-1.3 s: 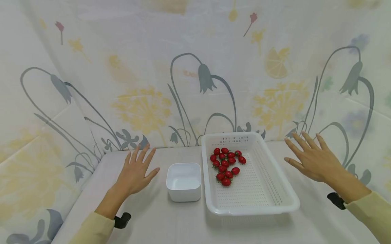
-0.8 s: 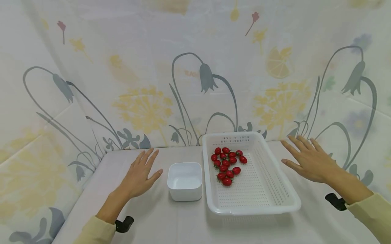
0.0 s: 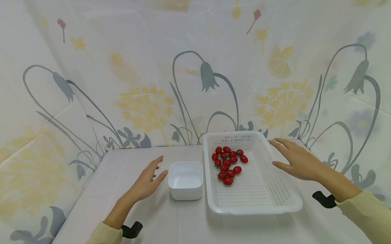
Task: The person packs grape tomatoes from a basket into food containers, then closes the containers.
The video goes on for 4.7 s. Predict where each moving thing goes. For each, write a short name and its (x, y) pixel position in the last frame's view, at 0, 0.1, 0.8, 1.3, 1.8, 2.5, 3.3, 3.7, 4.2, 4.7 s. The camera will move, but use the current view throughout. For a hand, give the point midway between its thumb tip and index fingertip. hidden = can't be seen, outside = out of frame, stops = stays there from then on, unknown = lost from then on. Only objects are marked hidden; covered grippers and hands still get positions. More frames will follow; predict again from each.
red grape tomato: (237, 169) (237, 169) (237, 169) (237, 169) (237, 169) (237, 169) (239, 173) (241, 168) (240, 166) (232, 163)
left hand: (167, 163) (168, 163) (171, 167) (172, 168) stops
right hand: (271, 153) (269, 152) (255, 153) (249, 153) (243, 157) (237, 162) (238, 171) (241, 167) (239, 164) (231, 160)

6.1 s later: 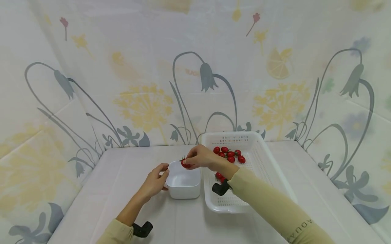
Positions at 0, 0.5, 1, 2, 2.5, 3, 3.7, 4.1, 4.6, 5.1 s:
red grape tomato: (186, 164) (179, 169) (177, 177) (174, 184) stops
right hand: (187, 162) (179, 168) (177, 173) (177, 177) (194, 164) (215, 159) (235, 154) (240, 156) stops

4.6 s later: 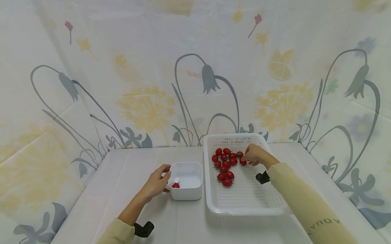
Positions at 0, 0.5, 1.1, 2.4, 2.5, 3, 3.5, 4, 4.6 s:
red grape tomato: (243, 162) (243, 163) (244, 163) (236, 158) (235, 158) (225, 156) (212, 160) (194, 164) (176, 172)
right hand: (244, 159) (243, 160) (243, 160) (237, 158) (237, 159) (229, 155) (213, 160) (195, 165) (177, 173)

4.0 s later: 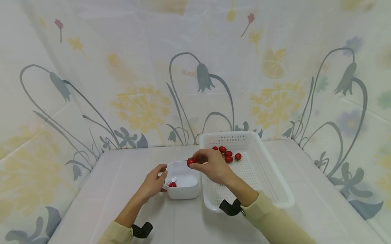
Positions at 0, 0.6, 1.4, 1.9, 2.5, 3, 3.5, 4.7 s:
red grape tomato: (191, 163) (173, 171) (173, 173) (172, 179) hidden hidden (179, 180) (179, 180)
right hand: (192, 163) (173, 172) (175, 174) (175, 178) (174, 178) (169, 177) (189, 166) (228, 153)

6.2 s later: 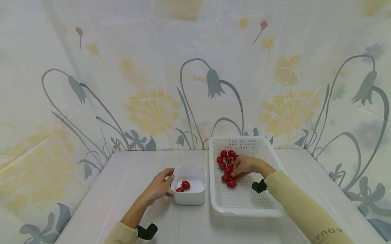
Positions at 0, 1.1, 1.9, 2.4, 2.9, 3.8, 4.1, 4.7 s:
red grape tomato: (234, 176) (227, 170) (213, 166) (195, 170) (186, 175) (183, 176) stops
right hand: (234, 175) (228, 169) (214, 165) (197, 168) (187, 174) (185, 175) stops

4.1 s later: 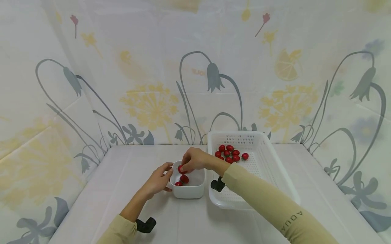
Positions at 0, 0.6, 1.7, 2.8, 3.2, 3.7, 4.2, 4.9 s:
red grape tomato: (181, 169) (180, 172) (181, 182) stops
right hand: (183, 169) (182, 170) (199, 160) (239, 149) (245, 153) (245, 154) (245, 154) (244, 157)

